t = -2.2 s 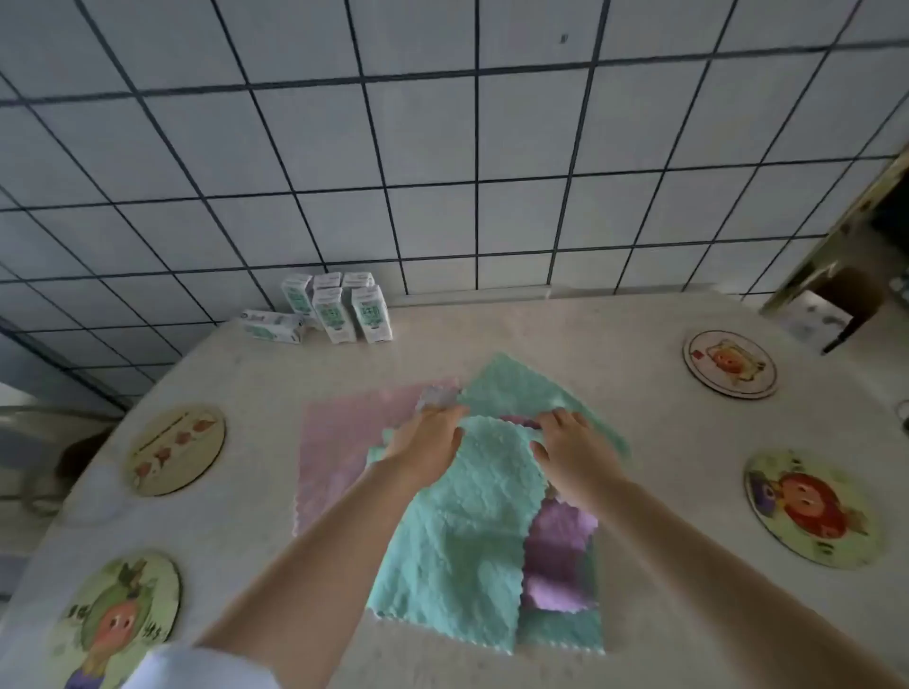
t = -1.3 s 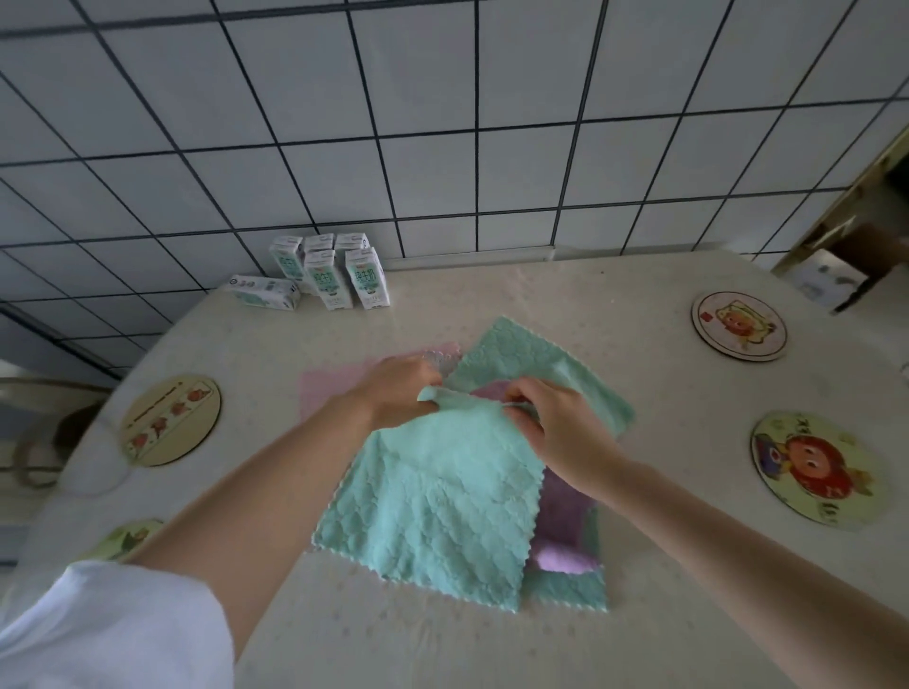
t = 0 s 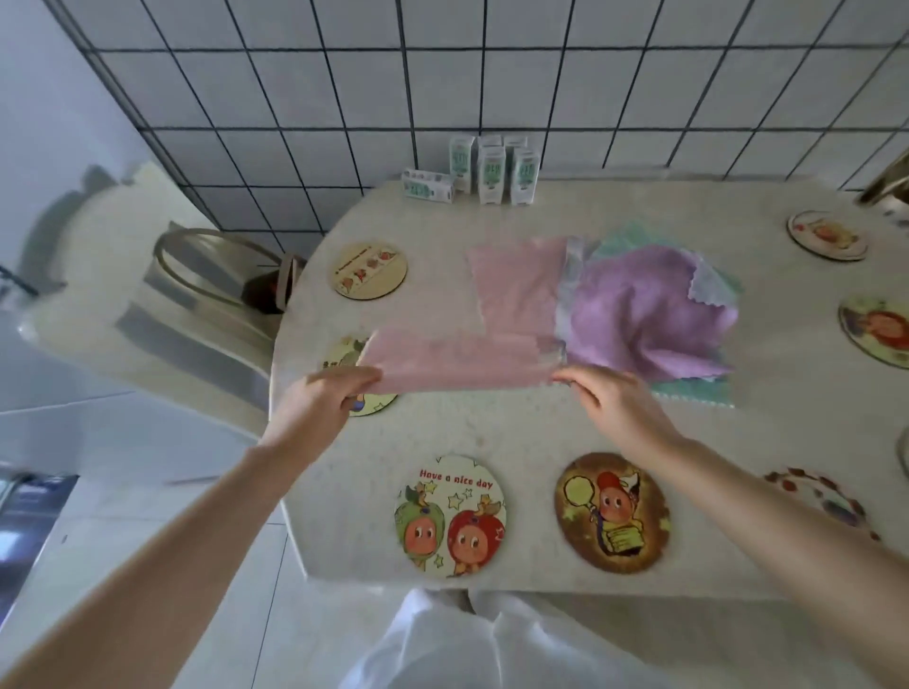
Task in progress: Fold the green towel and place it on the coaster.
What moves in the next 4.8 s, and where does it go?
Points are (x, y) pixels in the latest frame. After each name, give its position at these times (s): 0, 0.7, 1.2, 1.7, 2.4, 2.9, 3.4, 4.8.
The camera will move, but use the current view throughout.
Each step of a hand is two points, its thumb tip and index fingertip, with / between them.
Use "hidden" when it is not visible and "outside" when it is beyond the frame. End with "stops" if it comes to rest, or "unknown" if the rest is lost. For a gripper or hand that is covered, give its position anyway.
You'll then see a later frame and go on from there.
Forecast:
green towel with pink reverse: (462, 361) (457, 469) (458, 434) (455, 427) (456, 425) (456, 430) (457, 432) (436, 486)
left hand: (348, 392)/(375, 372) (366, 544)/(379, 531) (371, 439)/(368, 433) (369, 430)/(365, 431) (372, 421)/(360, 417) (443, 520)/(434, 475) (409, 521)/(385, 480) (431, 543)/(437, 522)
right hand: (574, 392)/(556, 376) (566, 521)/(559, 510) (543, 400)/(538, 396) (531, 391)/(539, 392) (537, 386)/(538, 374) (545, 497)/(511, 473) (567, 491)/(531, 465) (515, 489)/(472, 487)

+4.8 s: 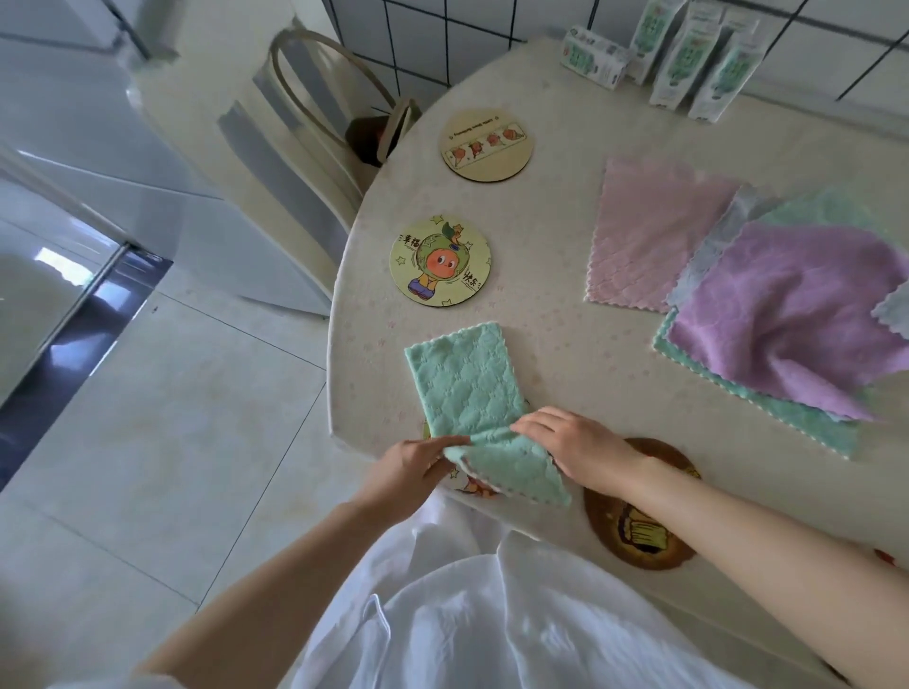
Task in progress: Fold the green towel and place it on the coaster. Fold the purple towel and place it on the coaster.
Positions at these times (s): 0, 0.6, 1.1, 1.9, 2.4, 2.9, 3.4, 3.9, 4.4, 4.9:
green towel with pink reverse: (480, 409) (464, 378) (464, 379) (476, 344) (497, 171) (490, 129) (488, 142) stops
purple towel with gray reverse: (790, 318) (790, 318) (790, 318) (790, 318) (790, 318) (790, 318) (790, 318) (790, 318) (790, 318) (753, 338)
left hand: (454, 457)/(467, 440) (433, 383)/(437, 399) (423, 387)/(414, 402) (468, 345)/(468, 336) (465, 172)/(466, 177) (464, 134)/(462, 132) (461, 152)/(452, 151) (498, 183)/(492, 176) (661, 257)/(657, 249) (852, 257)/(862, 245)
right hand: (556, 442)/(513, 422) (507, 373)/(526, 387) (510, 373)/(524, 375) (506, 360)/(506, 359) (537, 182)/(536, 167) (530, 130)/(524, 123) (538, 147)/(539, 144) (635, 234)/(632, 228) (796, 322)/(790, 319) outside

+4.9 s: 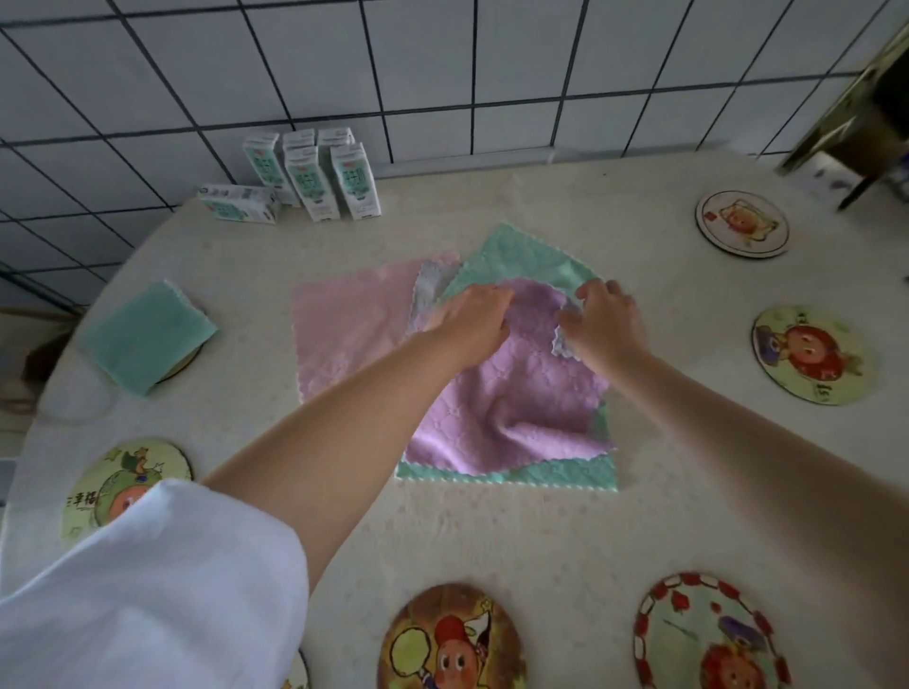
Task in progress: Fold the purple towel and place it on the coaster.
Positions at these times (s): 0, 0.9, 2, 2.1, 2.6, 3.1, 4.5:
purple towel with gray reverse: (514, 386) (501, 396) (219, 463) (247, 491) (293, 573) (286, 564) (299, 538)
left hand: (500, 317)/(509, 297) (434, 343)/(419, 346) outside (37, 688)/(52, 663) outside (101, 646)/(109, 656) (132, 603)/(133, 586)
right hand: (568, 309)/(584, 296) (567, 339)/(566, 357) (293, 547)/(257, 540) (317, 603)/(283, 599) outside (336, 560)/(329, 552) (349, 511)/(348, 488)

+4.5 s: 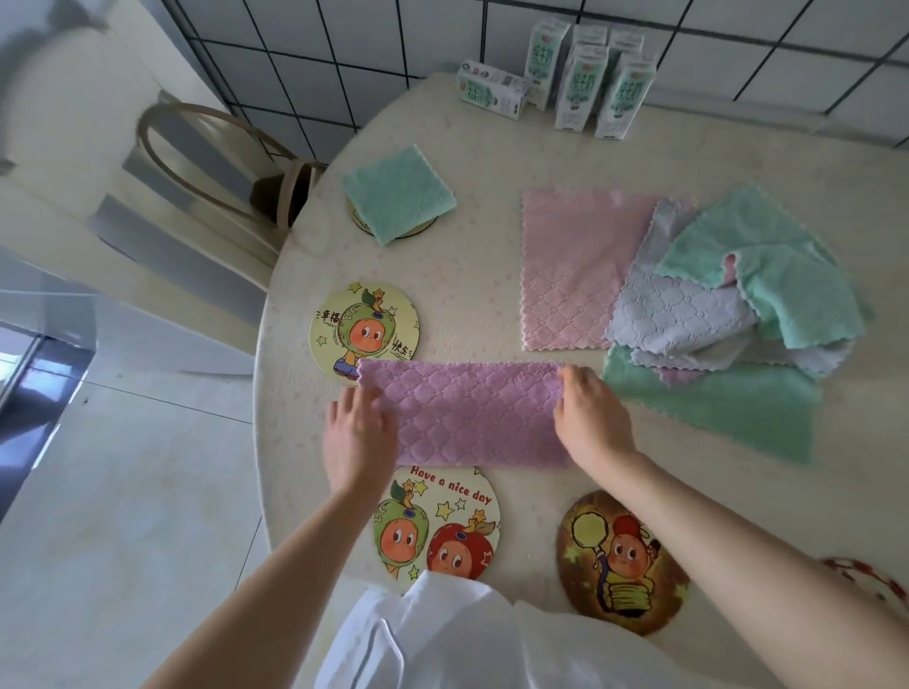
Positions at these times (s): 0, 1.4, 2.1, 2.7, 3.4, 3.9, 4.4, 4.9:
purple towel with gray reverse: (466, 413) (479, 411) (501, 454) (485, 498) (475, 443) stops
left hand: (381, 409)/(381, 397) (412, 496)/(396, 445) (500, 530)/(506, 498) (442, 557)/(466, 524) (440, 464)/(438, 483) (431, 459)/(437, 477) (427, 451)/(407, 436) (445, 467)/(422, 405)
right hand: (565, 400)/(566, 381) (589, 478)/(563, 462) (536, 557)/(526, 551) (585, 536)/(521, 511) (531, 458)/(552, 485) (517, 428)/(524, 439) (518, 420)/(524, 429) (511, 458)/(536, 436)

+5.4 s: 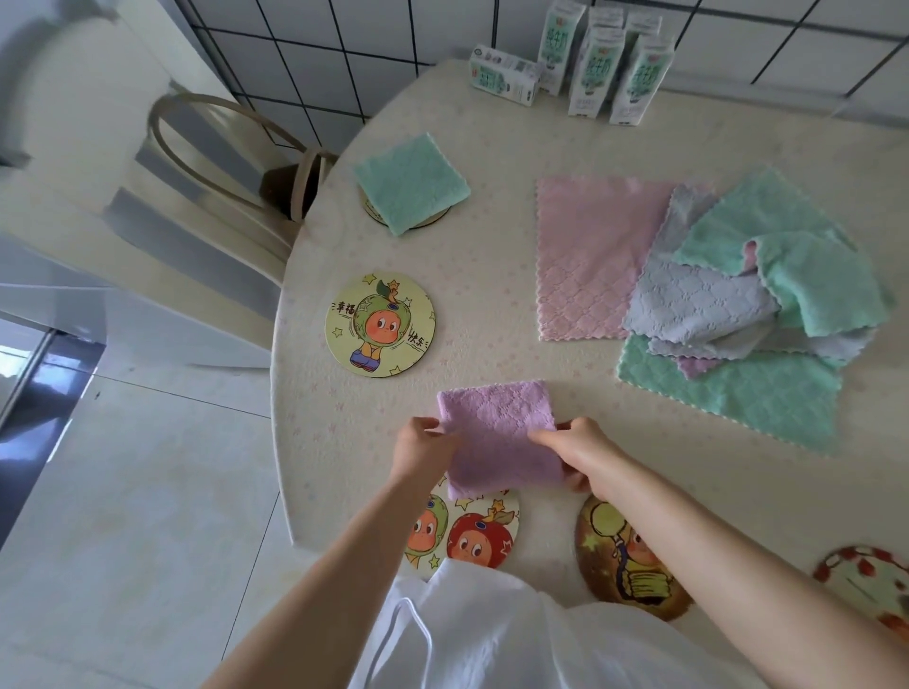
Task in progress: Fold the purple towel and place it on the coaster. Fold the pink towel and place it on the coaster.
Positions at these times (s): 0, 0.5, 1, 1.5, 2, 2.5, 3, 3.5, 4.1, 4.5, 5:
purple towel with gray reverse: (498, 436) (434, 342) (379, 327) stops
pink towel with green reverse: (788, 249) (788, 249) (788, 249) (788, 249) (788, 249) (788, 249) (788, 246) (790, 216) (785, 140) (643, 323) (570, 459)
left hand: (455, 440)/(448, 428) (401, 355)/(402, 349) (341, 336)/(337, 340) (331, 343)/(323, 339) (509, 347)/(505, 334) (720, 317)/(710, 299) (723, 279)/(723, 256) (732, 213)/(729, 232) (757, 48)/(771, 38) (546, 317)/(569, 295) (460, 542)/(480, 528)
right hand: (530, 431)/(549, 445) (471, 340)/(477, 332) (422, 314)/(428, 301) (479, 328)/(471, 321) (663, 361)/(657, 351) (814, 335)/(807, 321) (800, 318)/(804, 300) outside outside (836, 387)/(833, 369) (687, 599)/(683, 586)

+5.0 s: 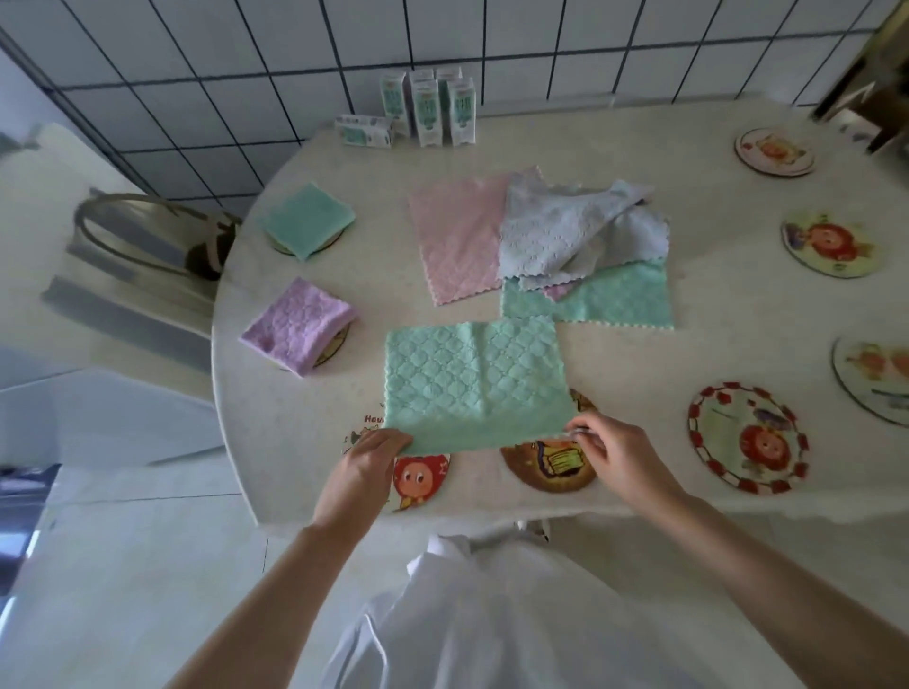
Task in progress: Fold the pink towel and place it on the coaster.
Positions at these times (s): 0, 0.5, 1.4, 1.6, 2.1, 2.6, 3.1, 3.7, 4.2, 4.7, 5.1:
pink towel with green reverse: (477, 384) (483, 405) (480, 402) (480, 401) (484, 395) (481, 391) (481, 389) (484, 385) (481, 385) (486, 402) (498, 439)
left hand: (393, 459)/(405, 441) (391, 446)/(399, 436) (394, 356)/(393, 358) (394, 351)/(395, 356) (396, 355)/(389, 347) (462, 453)/(463, 411) (416, 468)/(414, 416) (415, 441)/(408, 393) (450, 465)/(450, 418) (495, 462)/(498, 421) (499, 486)/(511, 459)
right hand: (575, 441)/(569, 431) (578, 431)/(587, 427) (558, 343)/(561, 343) (556, 343)/(561, 344) (568, 354)/(572, 344) (559, 433)/(526, 416) (583, 445)/(545, 412) (581, 436)/(551, 424) (586, 432)/(553, 412) (537, 454)/(525, 456) (560, 439)/(522, 432)

